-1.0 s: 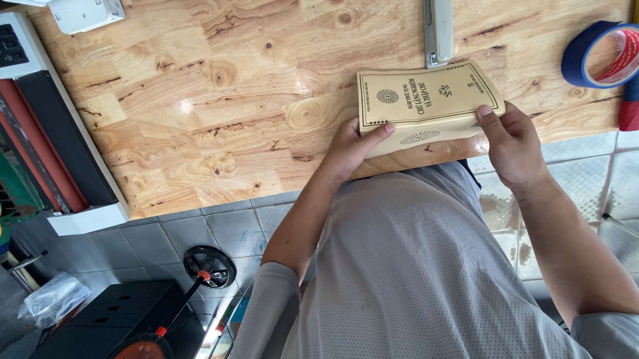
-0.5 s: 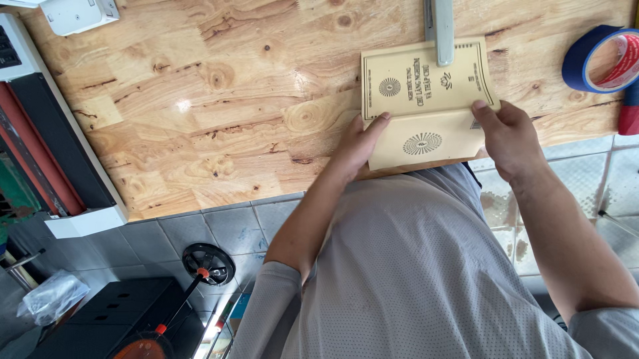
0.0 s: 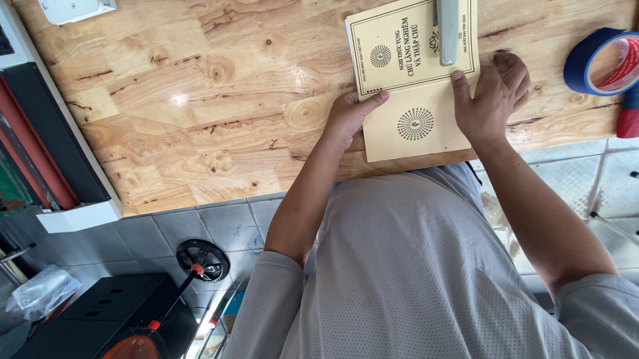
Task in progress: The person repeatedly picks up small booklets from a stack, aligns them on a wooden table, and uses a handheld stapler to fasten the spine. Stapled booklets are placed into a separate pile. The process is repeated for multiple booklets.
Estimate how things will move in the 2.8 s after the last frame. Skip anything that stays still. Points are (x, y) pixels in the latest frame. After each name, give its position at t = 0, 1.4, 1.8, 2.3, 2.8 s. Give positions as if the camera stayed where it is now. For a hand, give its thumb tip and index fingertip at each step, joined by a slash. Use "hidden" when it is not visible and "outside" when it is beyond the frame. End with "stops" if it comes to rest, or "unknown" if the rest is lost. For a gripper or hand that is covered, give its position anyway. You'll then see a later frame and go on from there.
cream booklet with printed cover: (414, 84) (415, 73) (413, 72) (411, 69) (414, 65)
left hand: (384, 94)/(382, 100) (383, 80)/(383, 85) (380, 79)/(382, 82) (379, 76)/(380, 79) (383, 72)/(384, 75)
right hand: (453, 77)/(476, 74) (473, 66)/(476, 78) (472, 61)/(472, 76) (470, 59)/(470, 76) (467, 55)/(478, 69)

